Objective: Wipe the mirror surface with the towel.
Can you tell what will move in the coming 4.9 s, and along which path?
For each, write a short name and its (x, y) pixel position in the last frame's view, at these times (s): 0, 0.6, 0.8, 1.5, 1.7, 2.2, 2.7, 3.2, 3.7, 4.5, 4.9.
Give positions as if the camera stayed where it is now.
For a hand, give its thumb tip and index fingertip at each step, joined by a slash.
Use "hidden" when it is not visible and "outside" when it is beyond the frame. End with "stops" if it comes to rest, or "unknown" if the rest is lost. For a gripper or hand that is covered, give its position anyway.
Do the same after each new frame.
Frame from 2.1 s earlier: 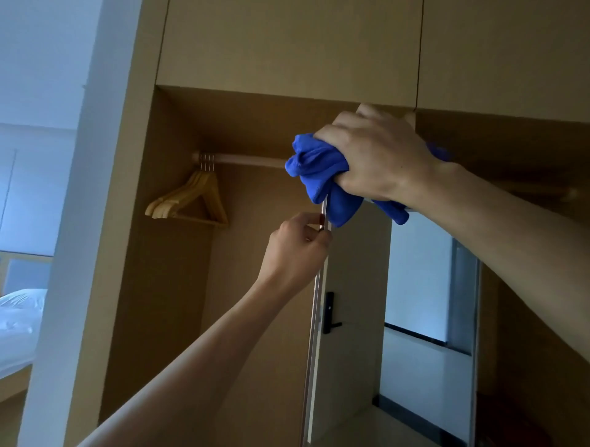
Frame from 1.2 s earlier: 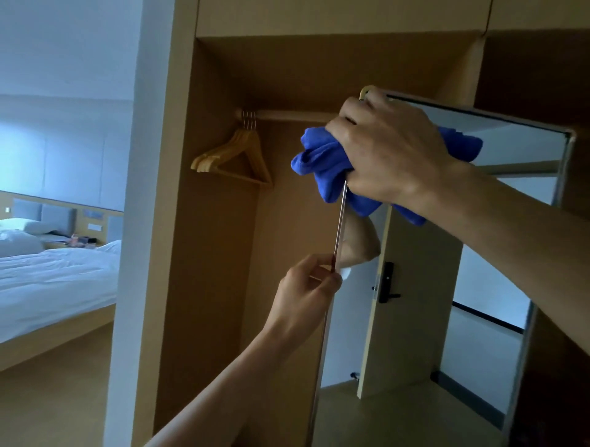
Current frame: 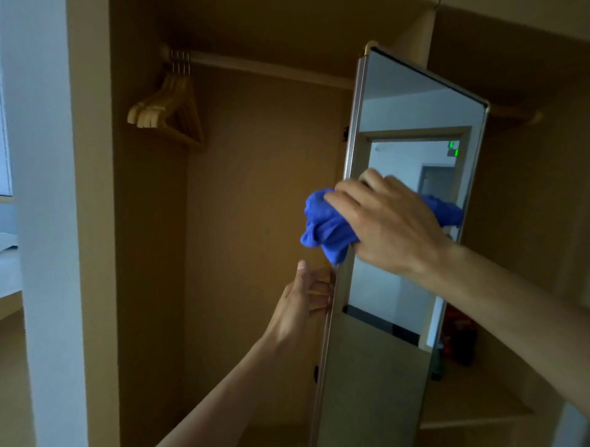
blue towel: (339, 226) (335, 272) (325, 310) (326, 326) (320, 374) (317, 400) (313, 414) (365, 446) outside outside outside
metal-framed mirror door: (392, 286) (391, 223) (396, 256) (392, 271) (386, 294) (388, 305) (387, 315) (380, 329) (374, 339) (355, 402) (357, 409)
left hand: (301, 260)/(336, 273) (290, 271)/(328, 285) (287, 288)/(323, 297) (281, 327)/(321, 356) (279, 345)/(315, 361) (277, 366)/(314, 382) (275, 376)/(310, 395) (281, 400)/(311, 433) (269, 421)/(302, 446) outside outside
right hand: (361, 225)/(341, 203) (357, 273)/(339, 258) (351, 312)/(330, 294) (355, 325)/(332, 306) (348, 376)/(326, 348) (342, 400)/(319, 369) (338, 416)/(320, 383) outside/(317, 444) outside/(312, 442) outside outside

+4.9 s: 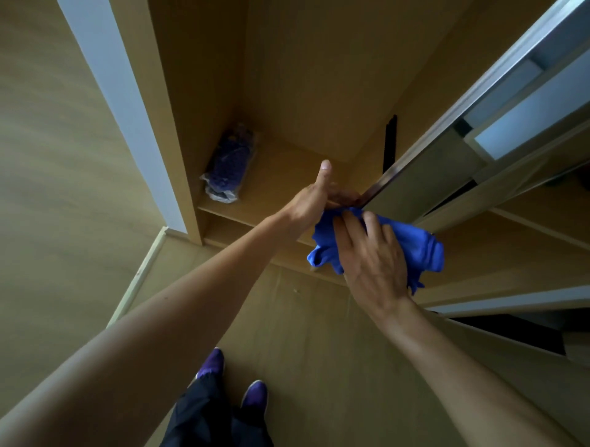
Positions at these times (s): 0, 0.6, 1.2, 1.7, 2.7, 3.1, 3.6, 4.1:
blue towel: (404, 243) (363, 261) (326, 276) (334, 269) (329, 267) (342, 262) (341, 257) (336, 251)
metal-framed mirror door: (484, 147) (434, 178) (422, 186) (432, 180) (430, 178) (417, 174) (423, 151) (418, 148)
left hand: (325, 160)/(361, 200) (318, 190)/(344, 213) (326, 222)/(336, 236) (327, 230)/(331, 229) (328, 246)/(338, 235) (341, 250)/(327, 232) (352, 242)/(329, 222) (345, 237)/(322, 213)
right hand: (353, 251)/(350, 227) (330, 272)/(323, 250) (341, 293)/(335, 270) (337, 275)/(336, 261) (332, 254)/(321, 244) (349, 251)/(334, 244) (347, 246)/(338, 241) (338, 236)/(329, 233)

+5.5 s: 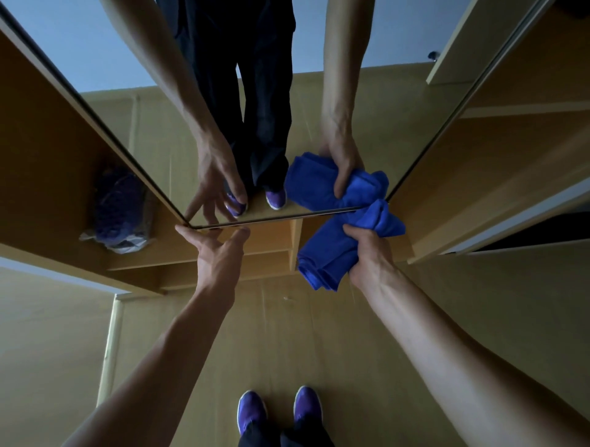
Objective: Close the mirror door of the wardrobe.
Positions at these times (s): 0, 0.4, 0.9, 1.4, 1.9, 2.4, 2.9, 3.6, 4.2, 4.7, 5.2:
blue towel: (339, 243) (324, 248) (384, 250) (400, 247) (421, 237) (423, 265) (410, 274) (428, 253) (478, 214) outside outside
metal-framed mirror door: (277, 97) (282, 94) (287, 89) (290, 58) (290, 58) outside outside outside hidden hidden hidden
left hand: (248, 227)/(176, 222) (245, 223)/(189, 227) (238, 210)/(211, 216) (312, 243)/(314, 219) (445, 212)/(458, 181) (556, 147)/(528, 153) (507, 164)/(493, 187) outside unknown
right hand: (341, 228)/(345, 224) (327, 235)/(329, 230) (383, 236)/(391, 226) (400, 231)/(402, 218) (418, 220)/(423, 205) (416, 252)/(421, 238) (411, 255)/(424, 242) (424, 233)/(445, 222) (485, 185)/(480, 197) outside unknown

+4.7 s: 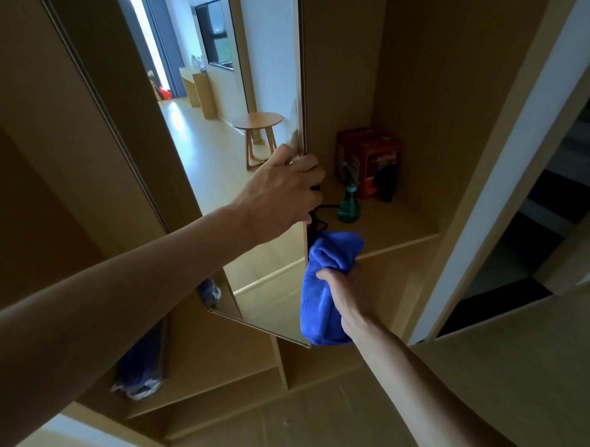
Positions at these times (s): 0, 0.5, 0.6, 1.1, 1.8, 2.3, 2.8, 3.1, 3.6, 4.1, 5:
blue towel: (323, 286) (325, 259) (326, 269) (326, 203) (327, 176) (328, 37) (330, 108) outside (328, 14) outside outside
metal-framed mirror door: (217, 147) (209, 124) (206, 122) (199, 101) (202, 107) (205, 105) (204, 89) (199, 80) (197, 72) (196, 68) (195, 10)
left hand: (313, 209)/(311, 199) (309, 164)/(311, 146) (311, 152)/(315, 138) (316, 125)/(310, 97) (302, 28)/outside outside outside outside outside outside unknown
right hand: (322, 272)/(328, 278) (323, 236)/(329, 242) (319, 249)/(326, 252) (319, 181)/(325, 178) (317, 150)/(323, 143) outside (317, 69)/(324, 71) outside outside outside outside

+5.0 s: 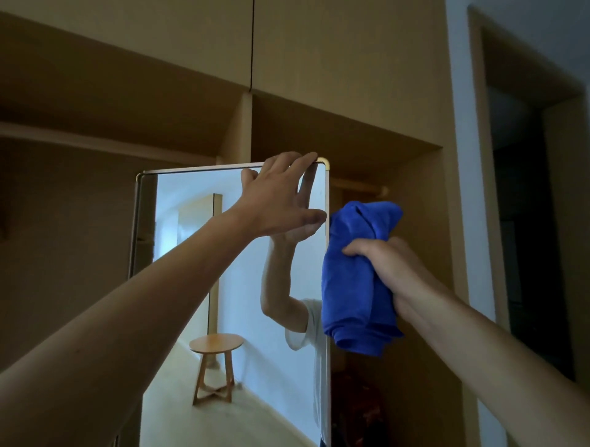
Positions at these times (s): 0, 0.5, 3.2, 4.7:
blue towel: (356, 275) (351, 189) (273, 156) (113, 159)
metal-framed mirror door: (235, 318) (240, 306) (232, 285) (226, 302)
left hand: (325, 213)/(314, 149) (321, 199)/(310, 146) (159, 137)/(170, 138) (106, 193)/(115, 198)
right hand: (343, 250)/(345, 247) (337, 171)/(342, 169) (250, 148)/(263, 150) (103, 153)/(111, 142)

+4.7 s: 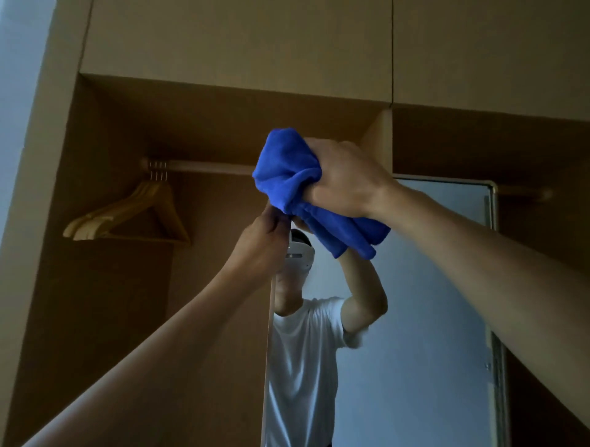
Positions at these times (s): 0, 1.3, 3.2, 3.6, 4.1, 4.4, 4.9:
blue towel: (300, 189) hidden outside outside outside outside outside
metal-framed mirror door: (387, 318) hidden outside outside outside outside outside
left hand: (287, 216)/(287, 218) outside/(477, 415) outside outside outside outside outside

